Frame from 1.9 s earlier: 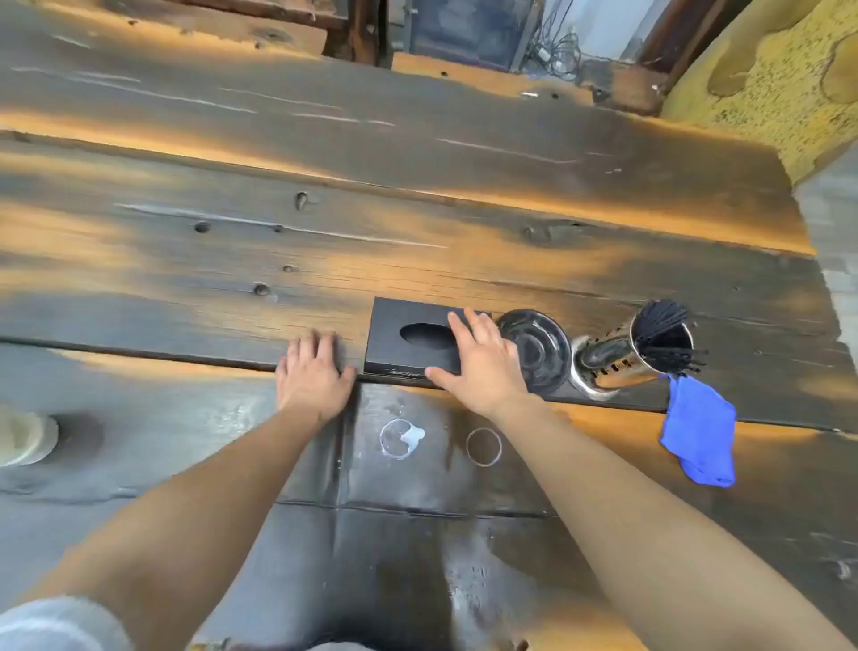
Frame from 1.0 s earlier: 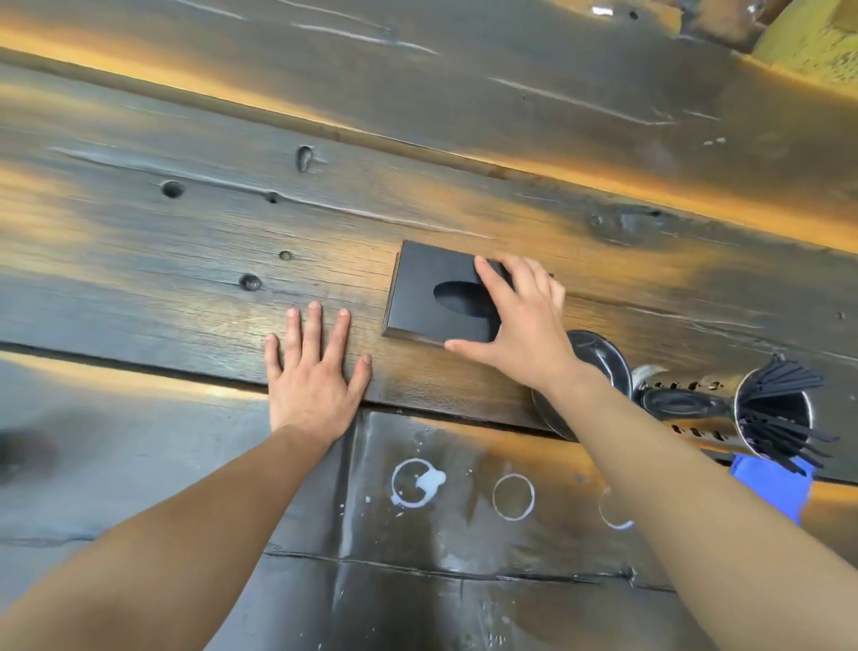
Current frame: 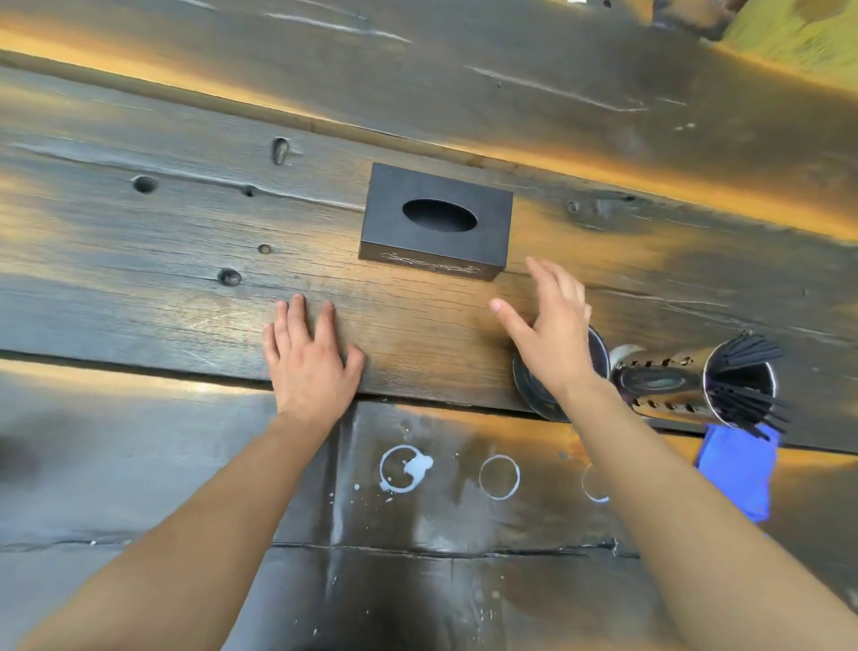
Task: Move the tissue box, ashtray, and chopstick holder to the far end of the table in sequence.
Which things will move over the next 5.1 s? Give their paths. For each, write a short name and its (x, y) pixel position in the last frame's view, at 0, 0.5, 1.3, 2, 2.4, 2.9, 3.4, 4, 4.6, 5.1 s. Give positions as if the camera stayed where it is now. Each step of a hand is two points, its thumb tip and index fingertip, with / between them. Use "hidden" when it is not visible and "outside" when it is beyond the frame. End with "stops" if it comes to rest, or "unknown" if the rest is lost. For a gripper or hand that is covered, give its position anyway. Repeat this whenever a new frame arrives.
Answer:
round black ashtray: (539, 385) (564, 368) (566, 302) (551, 242) stops
metal holder with black chopsticks: (686, 385) (686, 385) (686, 385) (686, 385) (686, 385) (697, 388) (696, 333) (668, 242) (660, 238) (660, 238)
blue cloth: (739, 466) (739, 466) (739, 466) (739, 466) (739, 466) (739, 466) (739, 466) (739, 466) (739, 466) (744, 439)
left hand: (348, 347)/(323, 311) (478, 353)/(456, 307) stops
right hand: (498, 300)/(529, 262) (578, 402)/(598, 395) (583, 348)/(607, 332) (565, 281)/(589, 271) (581, 367)/(592, 381) (632, 384)/(702, 393) (645, 341)/(699, 346) (630, 258)/(691, 254) (693, 398)/(735, 394) (717, 443)/(734, 434)

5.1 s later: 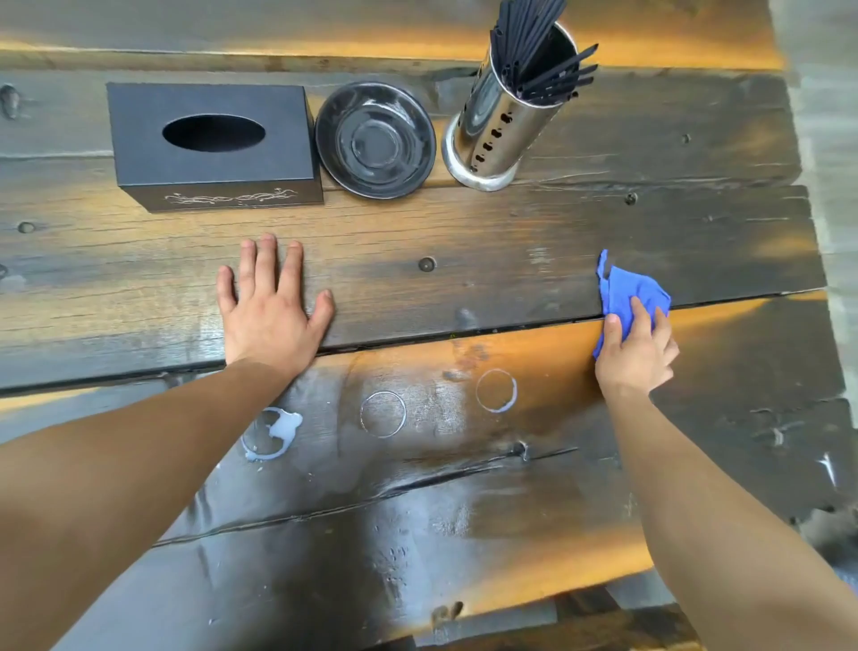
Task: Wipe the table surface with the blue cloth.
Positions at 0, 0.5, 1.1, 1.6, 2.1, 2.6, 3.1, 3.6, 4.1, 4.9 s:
blue cloth: (633, 306) (517, 400) (196, 394) (128, 457) (160, 577) outside (320, 636) (414, 485) (265, 478) (396, 503)
left hand: (320, 291)/(287, 246) (314, 305)/(295, 255) (114, 458)/(76, 417) (111, 459)/(76, 417) (108, 460)/(74, 417) (105, 463)/(75, 417) (189, 509)/(148, 468) (190, 504)/(148, 465) (192, 504)/(150, 466) (300, 501)/(259, 462)
right hand: (613, 318)/(632, 305) (522, 348)/(512, 359) (259, 368)/(250, 329) (217, 417)/(199, 388) (219, 537)/(203, 500) outside/(216, 636) (347, 596)/(334, 558) (423, 440)/(446, 410) (289, 455)/(274, 419) (388, 494)/(388, 450)

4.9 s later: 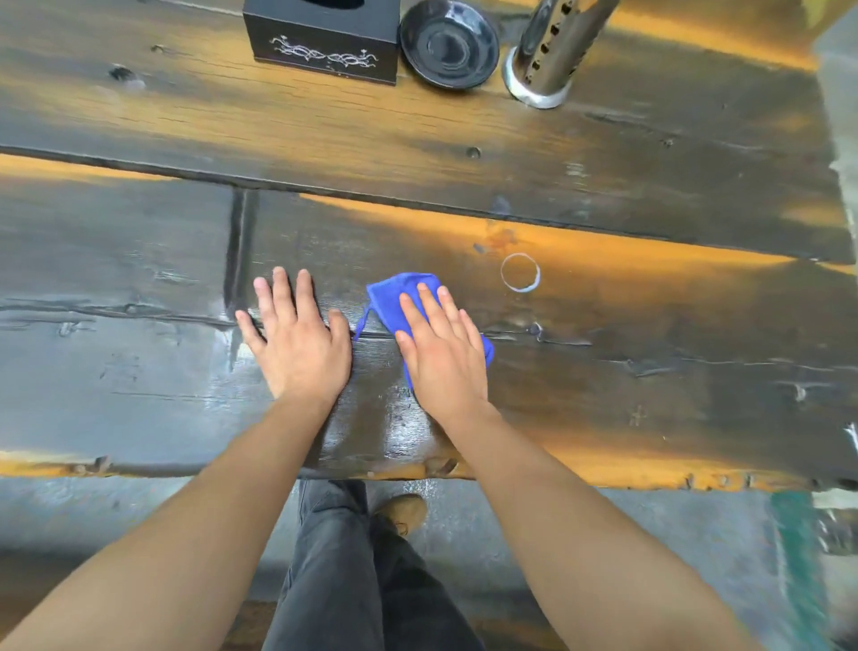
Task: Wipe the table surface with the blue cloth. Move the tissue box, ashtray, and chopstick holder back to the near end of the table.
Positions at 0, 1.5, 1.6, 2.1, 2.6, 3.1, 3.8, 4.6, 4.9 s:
black tissue box: (323, 32) (323, 32) (323, 32) (323, 32) (323, 32) (323, 32) (315, 0) (328, 99) (332, 121)
blue cloth: (416, 311) (472, 385) (501, 394) (643, 406) (634, 423) stops
left hand: (325, 314)/(296, 277) (327, 313)/(295, 278) (327, 313)/(296, 278) (328, 313)/(298, 278) (284, 277)/(288, 278) (223, 163)/(210, 156) (246, 166)/(208, 127) stops
right hand: (405, 334)/(411, 300) (460, 412)/(470, 374) (489, 419)/(498, 382) (625, 424)/(645, 397) (555, 360)/(570, 333) (379, 91)/(401, 60) (293, 36)/outside (304, 136)/(335, 61) (308, 157)/(342, 82)

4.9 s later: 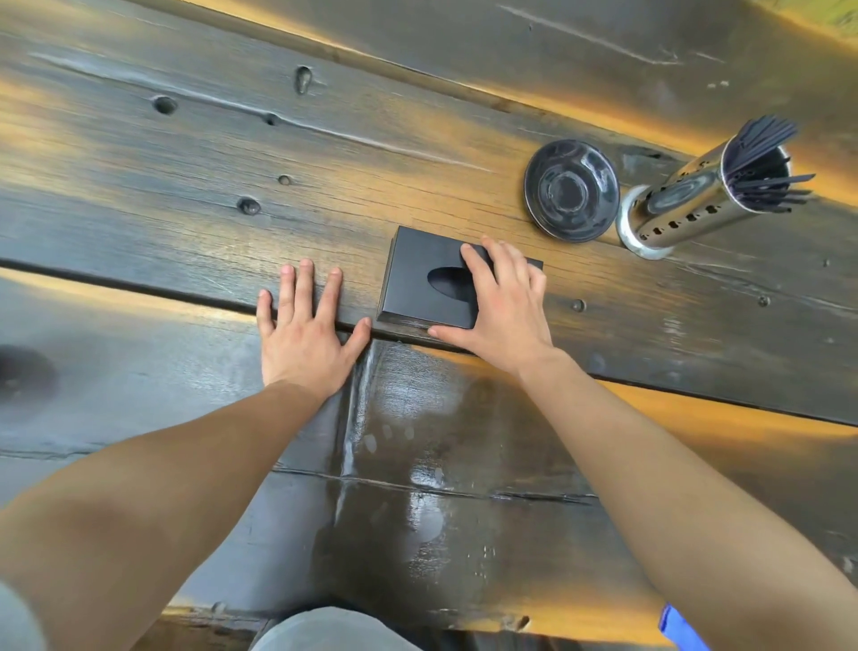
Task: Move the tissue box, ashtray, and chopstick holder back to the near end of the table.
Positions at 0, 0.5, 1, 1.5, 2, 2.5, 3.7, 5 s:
round black ashtray: (571, 191) (571, 191) (571, 191) (575, 194) (588, 247) (577, 312) (575, 320) (575, 320)
metal holder with black chopsticks: (694, 199) (694, 199) (694, 199) (694, 199) (694, 199) (694, 199) (697, 203) (695, 335)
left hand: (361, 316)/(328, 268) (334, 315)/(315, 295) (501, 382)/(443, 351) (495, 380)/(435, 355) stops
right hand: (431, 328)/(471, 249) (428, 343)/(469, 253) (596, 248)/(612, 246) (590, 240)/(604, 237) (610, 291)/(606, 289) (604, 348)/(604, 344) (671, 215)/(725, 193) (661, 356)/(688, 337)

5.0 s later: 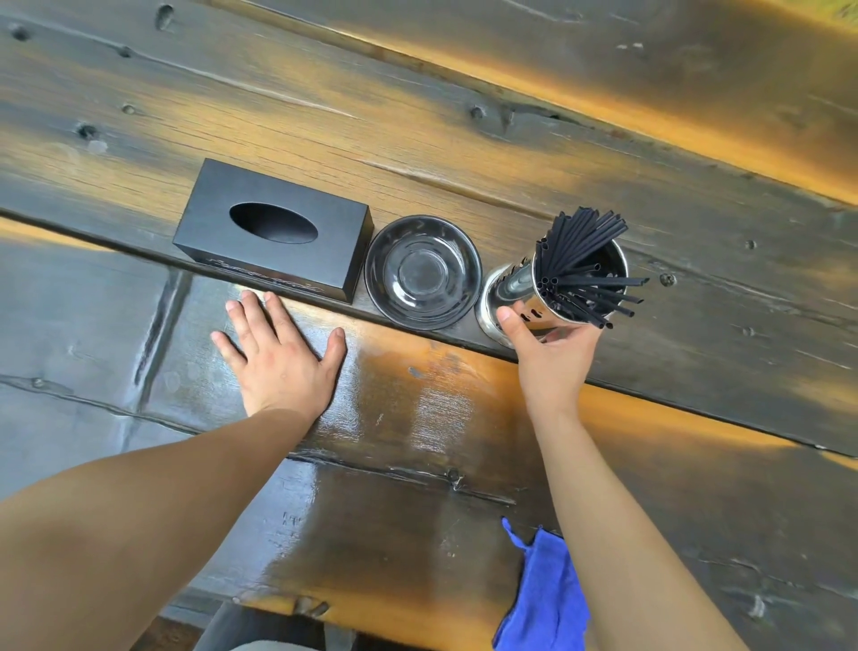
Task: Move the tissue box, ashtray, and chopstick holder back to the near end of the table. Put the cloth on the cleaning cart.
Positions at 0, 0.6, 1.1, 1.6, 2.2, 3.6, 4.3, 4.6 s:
blue cloth: (544, 595) (544, 595) (544, 595) (544, 595) (549, 585) outside outside outside
left hand: (332, 329)/(261, 301) (319, 343)/(272, 300) unknown
right hand: (501, 314)/(552, 302) (546, 436)/(611, 417) unknown

